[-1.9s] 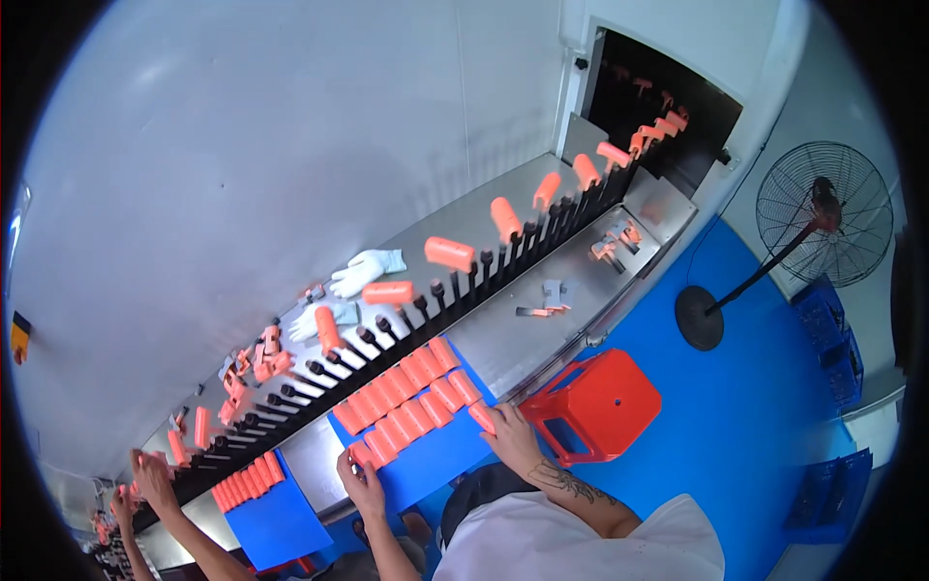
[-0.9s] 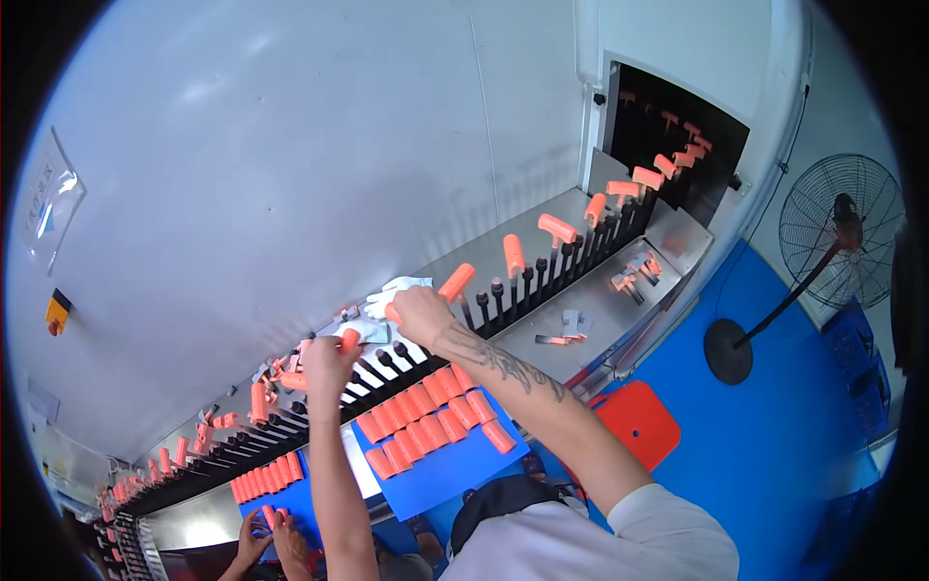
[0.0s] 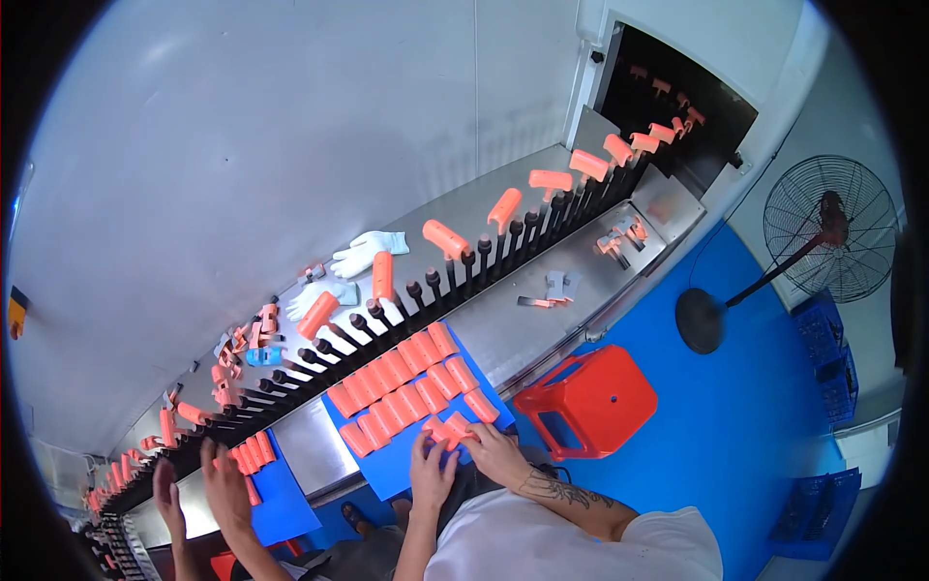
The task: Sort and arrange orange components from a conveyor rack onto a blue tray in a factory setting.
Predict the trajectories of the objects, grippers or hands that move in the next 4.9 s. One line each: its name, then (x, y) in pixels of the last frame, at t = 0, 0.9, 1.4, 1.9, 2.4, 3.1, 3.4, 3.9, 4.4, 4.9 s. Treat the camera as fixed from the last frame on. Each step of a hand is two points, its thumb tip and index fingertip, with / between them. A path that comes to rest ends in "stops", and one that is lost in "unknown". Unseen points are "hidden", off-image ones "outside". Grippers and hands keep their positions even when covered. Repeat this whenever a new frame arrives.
orange component: (446, 240) (390, 279) (338, 316) (425, 458) (416, 447) (438, 436) stops
orange component: (383, 275) (331, 315) (275, 361) (220, 389) (256, 346) (416, 455) (426, 442) stops
orange component: hidden hidden hidden hidden (453, 237) (453, 237) (453, 237) (453, 237) (327, 323) (388, 478)
orange component: hidden hidden hidden hidden (386, 279) (386, 279) (386, 279) (386, 279) (282, 356) (367, 487)
left hand: (452, 454)/(443, 442) (339, 326)/(327, 329) (269, 375)/(258, 367) (205, 396)/(200, 388) (254, 355)/(245, 374) (422, 464)/(401, 458) (431, 471)/(399, 446) (382, 422)/(370, 412) (289, 368)/(271, 360) (369, 491)/(357, 488)
right hand: (472, 450)/(466, 441) (399, 296)/(409, 293) (336, 345)/(348, 338) (419, 476)/(410, 457) (420, 471)/(417, 462) (468, 450)/(472, 412) (462, 450)/(470, 410) (456, 344)/(457, 334) (342, 325)/(351, 316) (396, 487)/(389, 473)

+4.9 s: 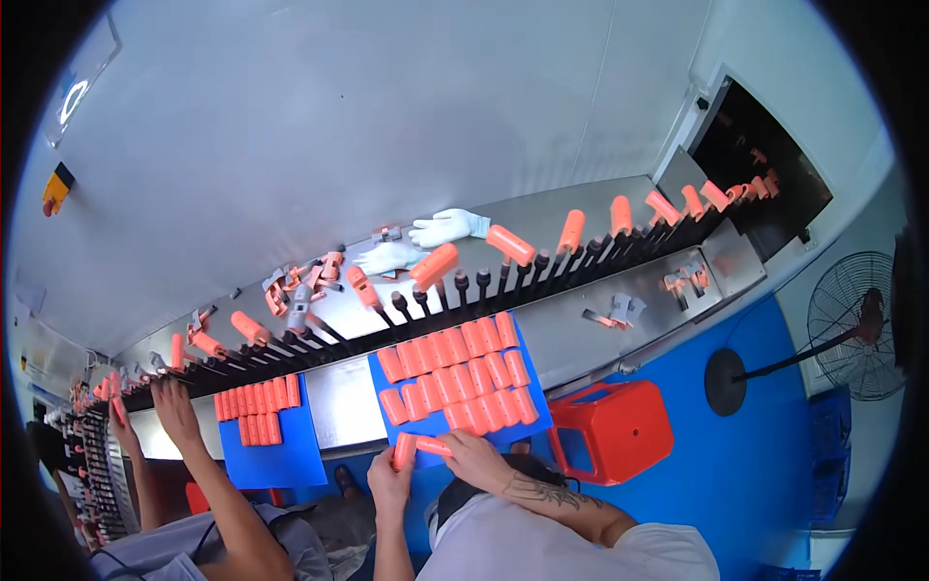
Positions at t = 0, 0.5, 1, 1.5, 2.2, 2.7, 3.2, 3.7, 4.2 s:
blue tray: (459, 389) (459, 389) (459, 389) (459, 389) (459, 389) (459, 389) (459, 389) (468, 409) (576, 499)
orange component: (524, 405) (524, 405) (524, 405) (524, 405) (524, 405) (524, 405) (524, 405) (537, 412) (615, 447)
orange component: (508, 408) (508, 408) (508, 408) (508, 408) (508, 408) (508, 408) (508, 408) (520, 417) (607, 462)
orange component: (492, 413) (492, 413) (492, 413) (492, 413) (492, 413) (492, 413) (492, 413) (503, 422) (593, 474)
orange component: (475, 417) (475, 417) (475, 417) (475, 417) (475, 417) (475, 417) (475, 417) (486, 426) (581, 485)
orange component: (457, 418) (457, 418) (457, 418) (457, 418) (457, 418) (457, 418) (457, 418) (469, 429) (566, 493)
orange component: (434, 446) (439, 429) (446, 431) (446, 431) (446, 431) (446, 431) (446, 431) (454, 440) (561, 513)
orange component: (405, 452) (424, 437) (429, 434) (429, 434) (429, 434) (429, 434) (429, 434) (437, 446) (549, 524)
orange component: (509, 244) (509, 244) (509, 244) (441, 267) (335, 345) (423, 447) (408, 446) (419, 462) (551, 550)
left hand: (411, 455)/(397, 450) (428, 459)/(408, 439) (459, 414)/(446, 389) (452, 288)/(434, 273) (357, 354)/(345, 337) (418, 461)/(428, 447) (380, 460)/(379, 451) (395, 458)/(407, 458) (548, 577)/(543, 568)
right hand: (444, 456)/(440, 440) (441, 455)/(435, 445) outside outside outside outside (553, 432)/(551, 416) (553, 402)/(545, 411) (647, 455)/(638, 457)

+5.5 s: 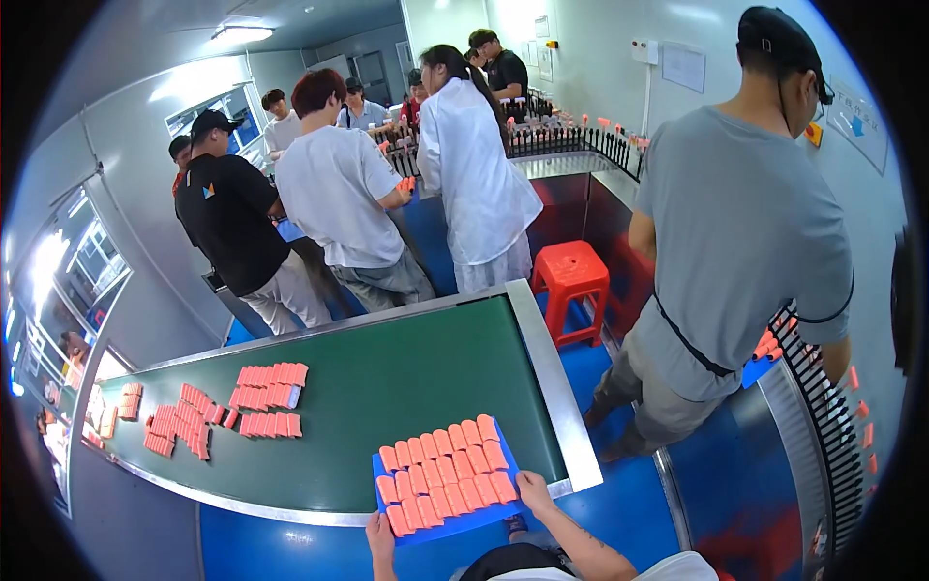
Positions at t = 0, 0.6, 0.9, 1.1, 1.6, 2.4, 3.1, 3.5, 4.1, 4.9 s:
blue tray: (447, 481) (379, 474) (373, 485) (383, 524) (520, 562) (788, 429) (819, 386) (827, 390) stops
orange component: (504, 487) (448, 440) (448, 439) (445, 443) (445, 443) hidden hidden hidden hidden hidden
orange component: (486, 489) (434, 441) (434, 438) (431, 443) (431, 443) hidden hidden hidden hidden hidden
orange component: (472, 494) (421, 443) (420, 440) (418, 444) (418, 444) hidden hidden hidden hidden hidden
orange component: (456, 498) (406, 445) (406, 443) (404, 448) (404, 448) hidden hidden hidden hidden hidden
orange component: (441, 503) (394, 445) (394, 441) (390, 447) (390, 447) hidden hidden hidden hidden hidden
orange component: (428, 510) (381, 447) (381, 441) (378, 447) (378, 447) hidden hidden hidden hidden hidden
orange component: (414, 514) (368, 447) (367, 441) (364, 446) (364, 446) hidden hidden hidden hidden hidden
orange component: (398, 520) (354, 448) (354, 441) (350, 445) (350, 445) hidden hidden hidden hidden hidden
orange component: hidden hidden hidden hidden hidden hidden hidden hidden (891, 344) (867, 346)
left hand: (379, 514)/(385, 510) (307, 491)/(314, 489) (304, 500)/(313, 498) (311, 538)/(316, 531) outside (774, 401)/(774, 396) (796, 370)/(794, 361) (818, 357)/(815, 343) (878, 352)/(878, 349) (850, 352)/(853, 348)
right hand: (514, 474)/(510, 482) (423, 483)/(425, 483) (424, 497)/(423, 497) (435, 538)/(438, 537) outside (798, 471)/(803, 470) (835, 406)/(837, 408) (845, 403)/(847, 402) (882, 383)/(884, 382) (870, 383)/(871, 381)

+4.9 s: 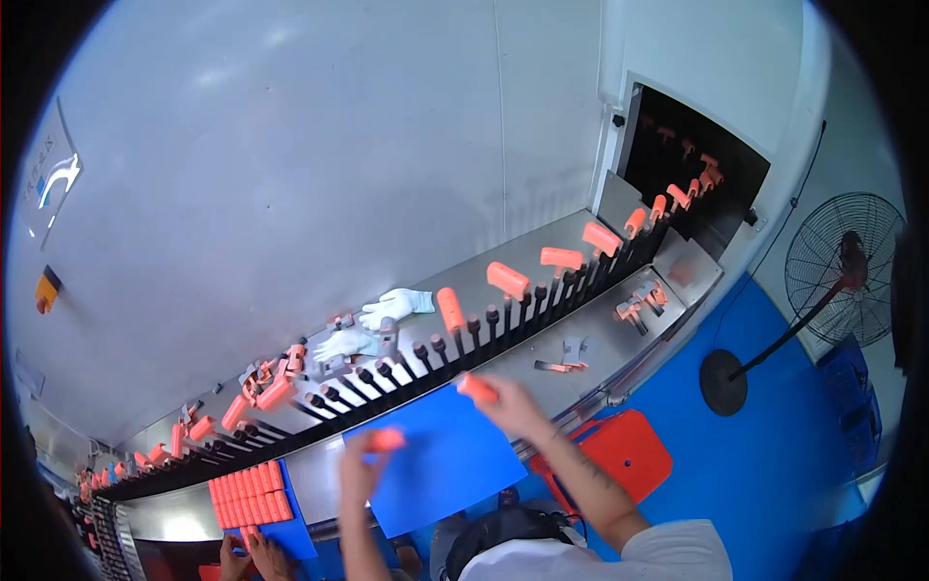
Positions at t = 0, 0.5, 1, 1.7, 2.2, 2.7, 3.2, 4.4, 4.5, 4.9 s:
orange component: (478, 389) (462, 401) (465, 388) (460, 400) stops
orange component: (385, 440) (448, 408) (452, 394) (446, 406) stops
orange component: hidden (547, 262) (547, 262) (458, 304) (423, 332) (448, 435) (439, 404) (431, 413) stops
orange component: hidden (497, 287) (497, 287) (397, 336) (315, 370) (423, 442) (426, 411) (415, 422) stops
orange component: hidden hidden hidden hidden hidden (516, 279) (516, 279) (406, 321) (402, 283) (421, 454)
orange component: hidden hidden hidden hidden hidden (461, 305) (461, 305) (352, 350) (336, 356) (390, 467)
left hand: (379, 445)/(372, 429) (458, 426)/(439, 407) (462, 411)/(439, 394) (413, 350)/(397, 344) (324, 374)/(318, 368) (416, 456)/(415, 442) (433, 432)/(417, 415) (362, 369)/(344, 368) (344, 368)/(330, 372) (387, 482)/(383, 462)
right hand: (475, 393)/(470, 375) (469, 418)/(469, 400) (470, 404)/(473, 382) (461, 320)/(470, 306) (436, 349)/(434, 331) (451, 457)/(448, 444) (447, 428)/(441, 416) (411, 328)/(417, 323) (402, 309)/(403, 300) (430, 473)/(426, 458)

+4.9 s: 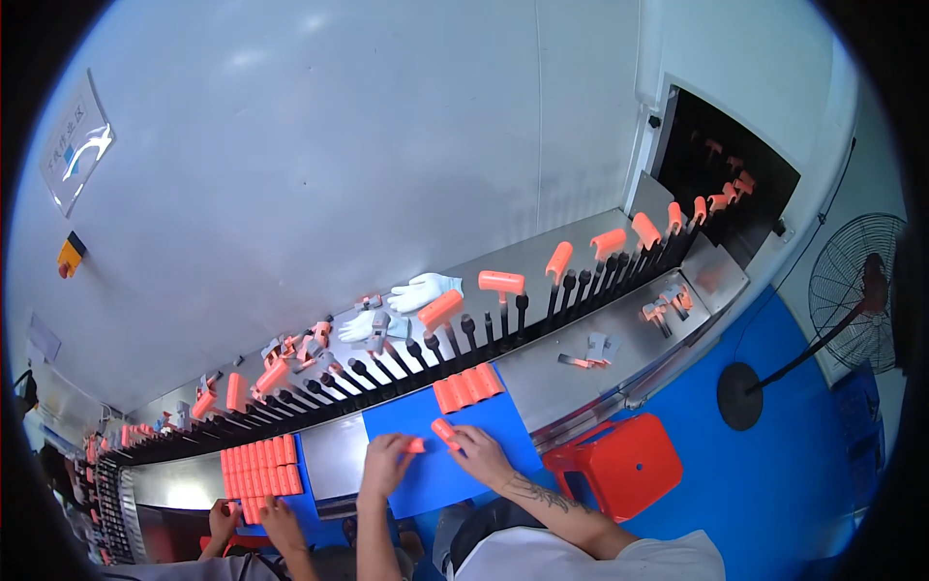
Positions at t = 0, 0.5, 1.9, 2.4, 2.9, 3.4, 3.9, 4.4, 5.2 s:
orange component: (446, 433) (429, 413) (431, 404) stops
orange component: (412, 444) (413, 429) hidden hidden hidden (419, 406) stops
orange component: hidden hidden (497, 292) (425, 308) (350, 341) (410, 444) (403, 430) (394, 413) (401, 414)
orange component: hidden hidden (442, 314) (386, 397) (390, 443) (387, 435) (380, 434) (378, 418) (385, 419)
orange component: hidden hidden hidden hidden hidden hidden hidden (575, 247) (491, 290)
orange component: hidden hidden hidden hidden hidden hidden hidden (520, 271) (432, 312)
left hand: (408, 458)/(407, 438) (421, 442)/(404, 429) (460, 331)/(439, 328) (396, 400)/(378, 383) (383, 457)/(381, 437) (387, 452)/(364, 437) (381, 444)/(368, 433) (387, 436)/(372, 421) (437, 327)/(413, 321)
right hand: (452, 453)/(450, 437) (434, 435)/(428, 423) (505, 311)/(508, 296) (434, 328)/(436, 324) (359, 348)/(360, 339) (393, 459)/(390, 444) (405, 449)/(399, 437) (415, 438)/(410, 417) (494, 304)/(507, 294)

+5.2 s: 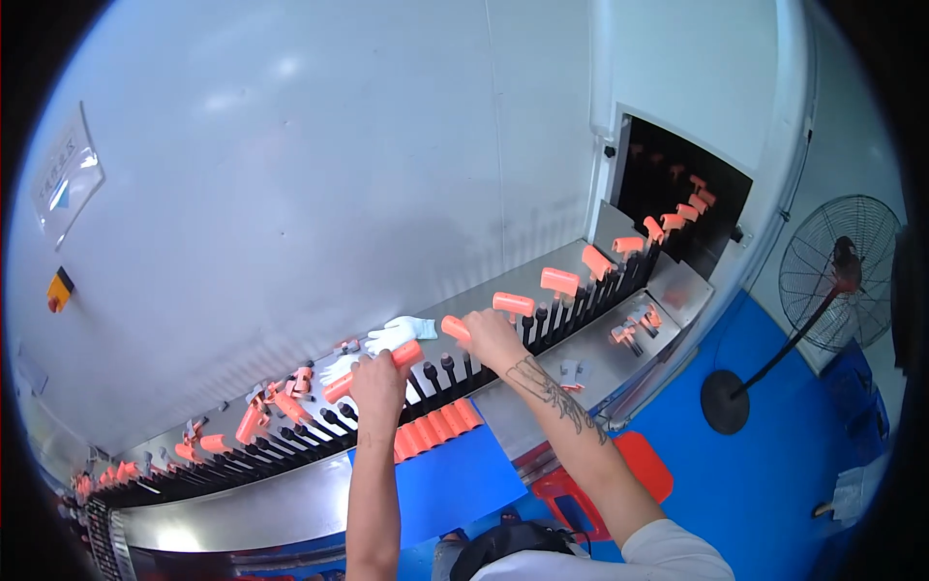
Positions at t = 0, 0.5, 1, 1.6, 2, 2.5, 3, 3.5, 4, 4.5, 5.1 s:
orange component: (457, 330) (467, 413) (483, 448) (464, 473) (437, 469) (429, 466) stops
orange component: (404, 354) (346, 388) (468, 462) (449, 478) (424, 474) (415, 471) stops
orange component: hidden hidden hidden (578, 275) (578, 275) (578, 275) (578, 275) (361, 380) (439, 466) (441, 464) (437, 459)
orange component: hidden hidden hidden (540, 290) (540, 290) (540, 290) (540, 290) (329, 392) (392, 501) (397, 476) (397, 478)
left hand: (407, 369)/(385, 365) (339, 409)/(331, 403) (476, 467)/(455, 456) (460, 485)/(445, 479) (431, 487)/(416, 480) (420, 485)/(405, 476) (384, 448)/(365, 432) (332, 419)/(317, 405) (398, 501)/(378, 496) (403, 494)/(389, 486) (392, 494)/(379, 487)
right hand: (459, 344)/(470, 333) (462, 425)/(458, 408) (487, 462)/(493, 441) (468, 487)/(469, 468) (444, 486)/(444, 468) (432, 487)/(433, 467) (421, 388)/(429, 377) (372, 396)/(372, 389) (435, 477)/(440, 459) (445, 484)/(448, 464) (440, 461)/(445, 441)

